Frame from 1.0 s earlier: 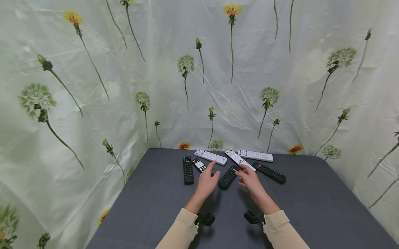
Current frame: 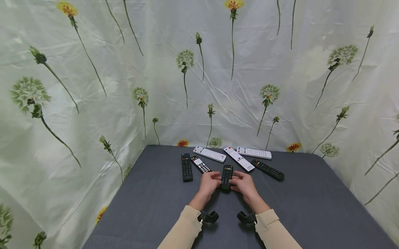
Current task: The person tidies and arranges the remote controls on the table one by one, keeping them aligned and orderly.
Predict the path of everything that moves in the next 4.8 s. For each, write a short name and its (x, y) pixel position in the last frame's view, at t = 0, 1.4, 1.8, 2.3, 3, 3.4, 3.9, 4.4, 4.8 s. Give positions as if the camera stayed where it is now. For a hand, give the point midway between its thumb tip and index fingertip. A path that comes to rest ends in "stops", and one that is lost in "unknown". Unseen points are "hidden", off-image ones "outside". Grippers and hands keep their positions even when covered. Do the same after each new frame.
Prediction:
rounded black remote control: (227, 178) (217, 166) (199, 164) (177, 171) (162, 189) (161, 193) stops
left hand: (219, 179) (210, 167) (192, 164) (169, 171) (153, 187) (153, 191) (153, 189) (150, 185) (150, 186)
right hand: (231, 178) (219, 167) (204, 163) (181, 169) (166, 187) (165, 192) stops

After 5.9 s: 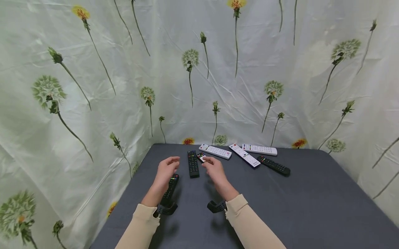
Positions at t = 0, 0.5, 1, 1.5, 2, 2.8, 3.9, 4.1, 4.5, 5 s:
long rectangular black remote control: (193, 164) (193, 164) (191, 166) (193, 168) (190, 166) (187, 165) (181, 184) (180, 190) stops
left hand: (177, 161) (186, 161) (187, 168) (188, 172) (185, 171) (181, 173) (175, 181) stops
right hand: (201, 162) (199, 165) (198, 168) (197, 172) (192, 173) (192, 168) (189, 187) (188, 193) stops

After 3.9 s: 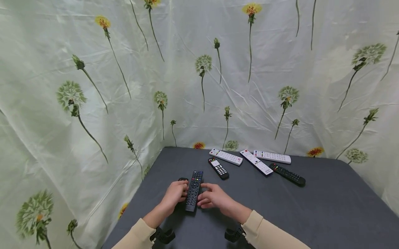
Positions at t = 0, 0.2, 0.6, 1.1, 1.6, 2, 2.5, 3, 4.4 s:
long rectangular black remote control: (194, 191) (194, 197) (194, 197) (193, 198) (203, 198) stops
small black remote control with white buttons: (219, 168) (219, 168) (219, 168) (219, 168) (219, 168) (219, 168) (219, 168) (220, 169) (222, 177)
left hand: (185, 185) (186, 186) (186, 188) (186, 188) (189, 182) (196, 172) (207, 166) (213, 168) (217, 180)
right hand: (199, 192) (198, 197) (199, 198) (199, 200) (201, 197) (207, 182) (221, 171) (227, 171) (227, 179)

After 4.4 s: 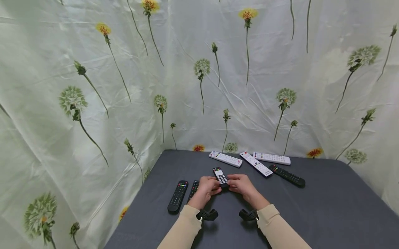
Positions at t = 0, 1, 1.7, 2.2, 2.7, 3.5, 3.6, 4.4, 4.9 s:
small black remote control with white buttons: (221, 178) (223, 175) (222, 171) (221, 172) (216, 181) (212, 195) (212, 196) (211, 199) (210, 199)
left hand: (217, 182) (218, 179) (217, 175) (215, 174) (210, 180) (209, 182) (208, 181) (206, 180) (205, 178)
right hand: (226, 181) (226, 179) (225, 176) (225, 173) (222, 177) (217, 188) stops

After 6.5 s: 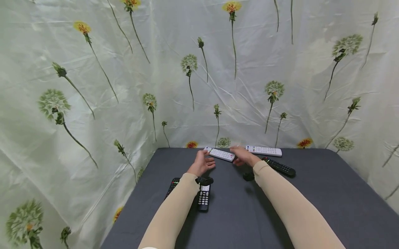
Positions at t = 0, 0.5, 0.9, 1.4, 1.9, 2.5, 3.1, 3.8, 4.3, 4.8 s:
white remote control with pale buttons: (219, 154) (218, 157) (219, 159) (217, 158) (217, 158) (221, 158) (222, 166) (222, 184) (221, 194) (220, 195)
left hand: (207, 152) (213, 159) (215, 164) (215, 166) (215, 165) (217, 166) (217, 170) (215, 175) (213, 178) (209, 180)
right hand: (228, 149) (228, 157) (226, 163) (223, 163) (222, 163) (224, 161) (226, 169) (225, 187) (224, 196) (223, 198)

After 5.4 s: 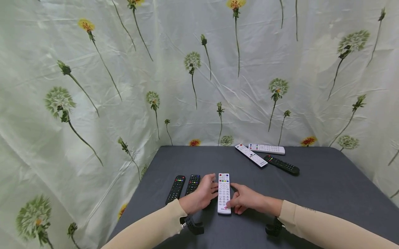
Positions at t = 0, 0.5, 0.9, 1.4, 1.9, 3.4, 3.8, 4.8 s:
white remote control with black sides and dark buttons: (251, 156) (251, 156) (251, 156) (251, 155) (248, 155) (246, 159) (243, 169) (239, 190)
left hand: (214, 177) (220, 164) (229, 153) (237, 150) (243, 153) (239, 159) (237, 168) (233, 182)
right hand: (227, 195) (233, 180) (242, 163) (250, 152) (252, 156) (247, 159) (244, 168) (241, 189)

